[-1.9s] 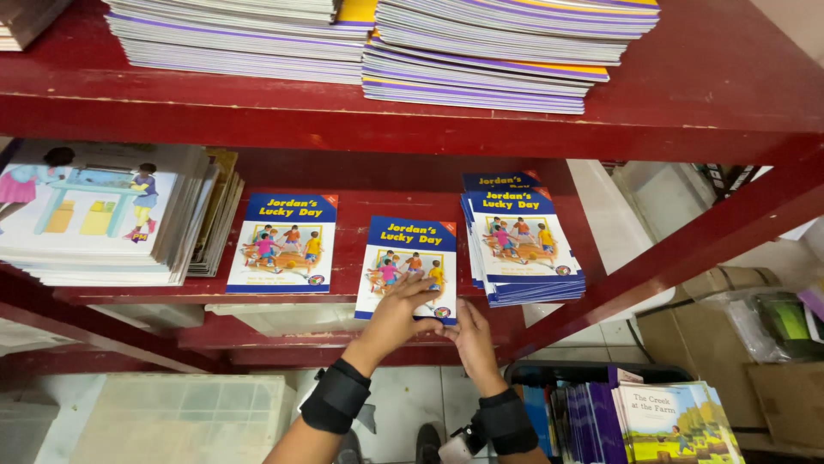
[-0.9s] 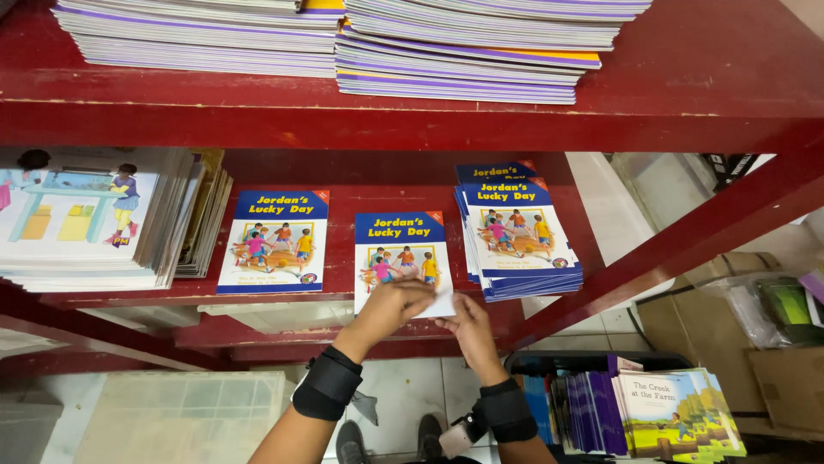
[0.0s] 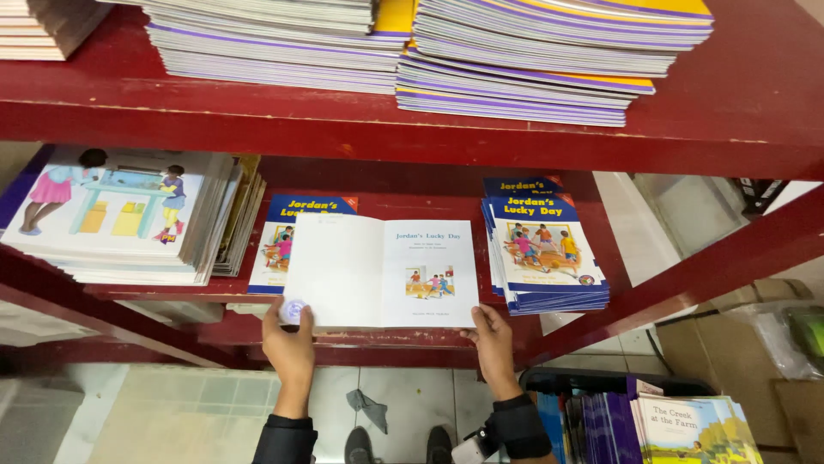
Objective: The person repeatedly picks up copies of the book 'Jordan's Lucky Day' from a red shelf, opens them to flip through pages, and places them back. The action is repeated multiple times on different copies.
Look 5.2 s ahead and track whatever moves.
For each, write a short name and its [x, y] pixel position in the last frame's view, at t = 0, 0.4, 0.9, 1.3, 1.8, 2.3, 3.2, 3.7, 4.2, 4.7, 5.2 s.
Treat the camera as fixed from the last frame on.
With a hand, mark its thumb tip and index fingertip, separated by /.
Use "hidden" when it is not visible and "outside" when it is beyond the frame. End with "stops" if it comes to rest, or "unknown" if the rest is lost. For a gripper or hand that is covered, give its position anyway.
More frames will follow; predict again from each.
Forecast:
Jordan's Lucky Day book: [382, 272] [385, 268] [376, 262] [386, 270] [388, 264] [325, 246] [317, 240] [313, 233] [307, 233] stops
Jordan's Lucky Day book: [543, 242] [543, 242] [543, 242] [543, 242] [543, 242] [543, 242] [543, 242] [543, 242] [543, 242] [547, 238] [488, 242]
left hand: [305, 308]/[278, 298] [309, 308]/[278, 294] [333, 312]/[335, 293] [337, 316]/[343, 297] [406, 334]/[404, 292] [312, 288]/[308, 281] [281, 281]/[265, 267] [275, 274]/[260, 261] [389, 275]/[389, 272] [511, 272]/[501, 289] [433, 269]/[443, 274]
right hand: [476, 309]/[469, 304] [466, 311]/[465, 296] [394, 312]/[396, 298] [388, 324]/[387, 315] [430, 306]/[432, 298] [371, 324]/[383, 293] [360, 287]/[370, 264] [352, 277]/[362, 253] [471, 285]/[478, 264] [556, 313]/[549, 302] [484, 329]/[481, 314]

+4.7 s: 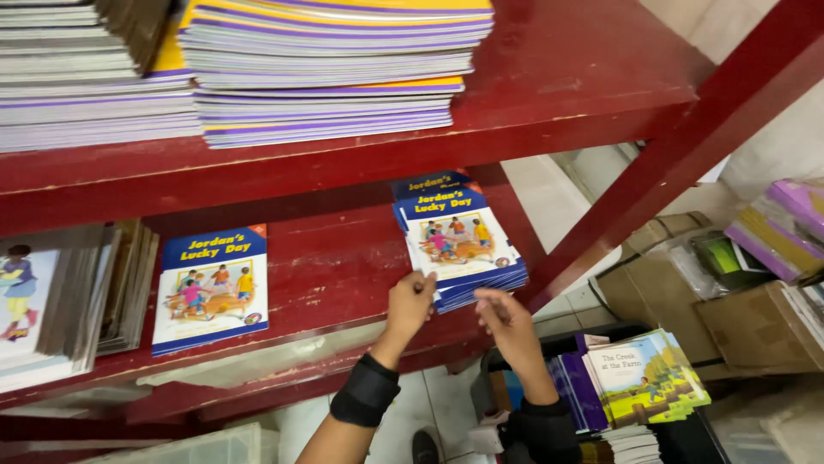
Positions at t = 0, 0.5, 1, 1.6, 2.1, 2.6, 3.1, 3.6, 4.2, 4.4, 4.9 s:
Jordan's Lucky Day book: [457, 235] [402, 252] [353, 285] [355, 285] [354, 284] [338, 289] [308, 301] [310, 291] [290, 295] [297, 295] [284, 289]
left hand: [435, 274]/[431, 293] [358, 291]/[371, 292] [317, 333]/[327, 337] [393, 341]/[388, 308] [390, 332]/[387, 316] [288, 314]/[286, 307] [231, 366]/[212, 360] [233, 364]/[229, 350] [267, 352]/[272, 335] [265, 363]/[269, 336] [327, 336]/[319, 307]
right hand: [483, 303]/[476, 294] [423, 336]/[419, 321] [403, 313]/[398, 310] [419, 307]/[406, 312] [424, 302]/[405, 312] [415, 314]/[407, 316] [420, 314]/[414, 314] [387, 319]/[393, 305] [325, 350]/[317, 341] [351, 335]/[349, 324] [356, 323]/[363, 297]

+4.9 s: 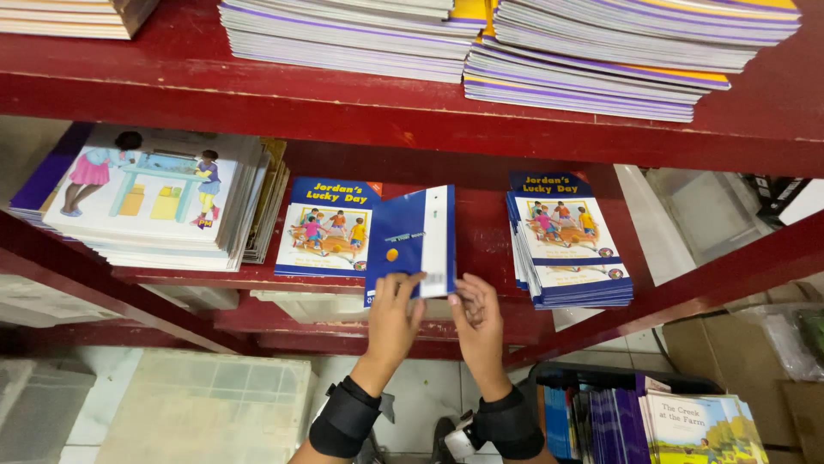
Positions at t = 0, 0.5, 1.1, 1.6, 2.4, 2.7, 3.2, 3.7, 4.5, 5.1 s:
Jordan's Lucky Day book: [411, 247] [351, 229] [336, 233] [331, 233] [319, 234] stops
Jordan's Lucky Day book: [563, 219] [563, 219] [563, 219] [563, 219] [563, 219] [562, 217] [524, 234] [463, 247] [453, 263] [454, 262]
left hand: [420, 302]/[421, 274] [332, 274]/[317, 259] [296, 272]/[277, 261] [288, 275]/[282, 260] [486, 263]/[476, 276] [535, 252]/[513, 258] [476, 260]/[480, 266] [415, 284]/[422, 292] [481, 328]/[479, 298] [475, 322]/[472, 303]
right hand: [452, 298]/[464, 275] [393, 296]/[400, 271] [388, 276]/[389, 258] [379, 272]/[380, 255] [551, 286]/[548, 274] [581, 296]/[579, 286] [554, 295]/[563, 297] [492, 306]/[507, 298] [488, 307]/[493, 294] [503, 298]/[493, 294]

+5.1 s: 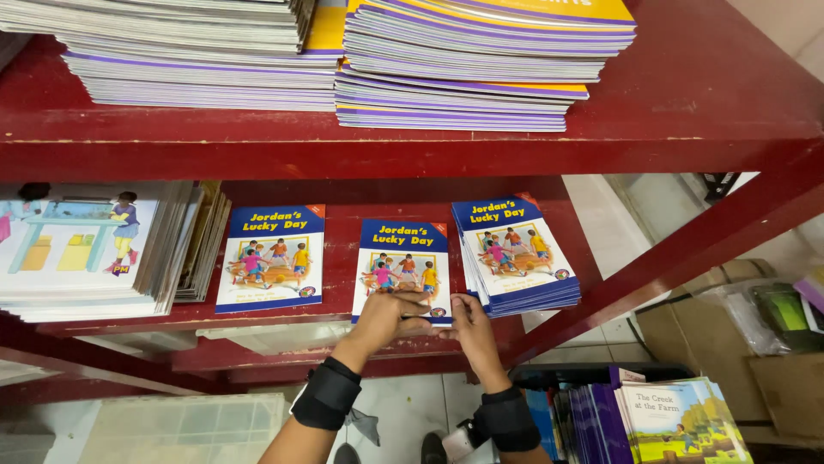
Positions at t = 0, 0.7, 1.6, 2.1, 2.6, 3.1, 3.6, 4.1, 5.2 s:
Jordan's Lucky Day book: [403, 271] [402, 274] [358, 275] [363, 271] [330, 269] [346, 272] [351, 272] [296, 273] [278, 260]
left hand: [427, 328]/[423, 309] [412, 288]/[414, 278] [285, 326]/[255, 313] [284, 326]/[265, 310] [296, 328]/[288, 307] [297, 334]/[303, 307] [376, 340]/[377, 304] [284, 316]/[269, 308] [245, 316]/[221, 298]
right hand: [457, 301]/[450, 298] [448, 307]/[451, 297] [452, 309]/[455, 298] [439, 306]/[465, 287] [369, 317]/[374, 297] [374, 322]/[383, 305] [396, 317]/[408, 293] [348, 341]/[352, 316] [327, 303]/[334, 277]

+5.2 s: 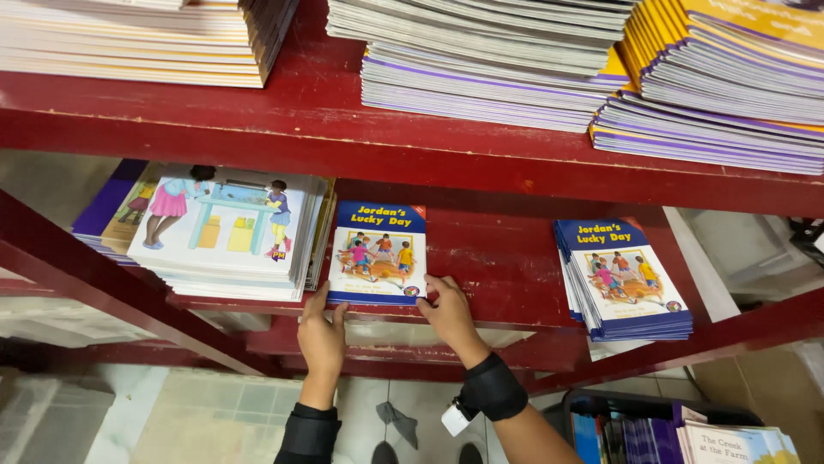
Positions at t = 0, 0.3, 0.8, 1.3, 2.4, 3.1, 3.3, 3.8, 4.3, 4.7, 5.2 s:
Jordan's Lucky Day book: [379, 253] [379, 249] [357, 243] stops
Jordan's Lucky Day book: [622, 271] [622, 271] [622, 271] [622, 271] [524, 247] [504, 267] [503, 266] [501, 268] [506, 271] [470, 264] [460, 271]
left hand: [345, 303]/[325, 283] [344, 300]/[327, 282] [396, 305]/[384, 287] [509, 304]/[506, 301] [463, 289]/[465, 284] [508, 319]/[501, 300] [528, 327]/[528, 298] [528, 328]/[523, 305] [519, 293]/[516, 287] [413, 284]/[411, 281] [377, 314]/[356, 299]
right hand: [418, 300]/[426, 274] [420, 299]/[424, 272] [492, 305]/[489, 288] [589, 308]/[626, 288] [571, 307]/[567, 293] [536, 319]/[546, 302] [541, 319]/[548, 303] [549, 315]/[552, 301] [542, 318]/[550, 302] [540, 319]/[546, 303] [544, 322]/[544, 306]

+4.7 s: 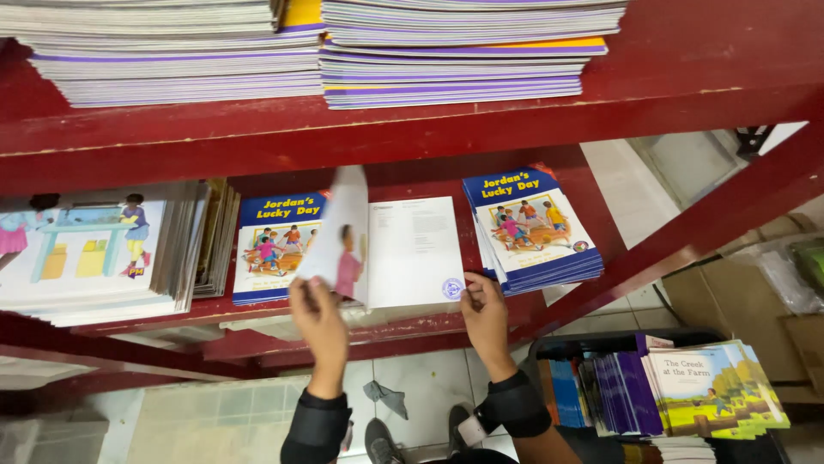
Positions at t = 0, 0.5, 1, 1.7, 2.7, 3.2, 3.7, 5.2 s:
Jordan's Lucky Day book: [373, 250] [370, 258] [364, 254] [350, 265] [308, 254] [304, 259] [290, 247] [286, 253]
left hand: [317, 280]/[317, 278] [297, 315]/[275, 303] [288, 318]/[273, 304] [297, 320]/[309, 305] [298, 301]/[286, 295] [291, 305]/[285, 301] [252, 290]/[249, 279] [320, 302]/[311, 299]
right hand: [463, 292]/[466, 275] [468, 295]/[465, 279] [453, 293]/[479, 267] [387, 315]/[387, 298] [364, 326]/[367, 304] [354, 309]/[364, 283] [349, 295]/[356, 267] [436, 273]/[439, 261]

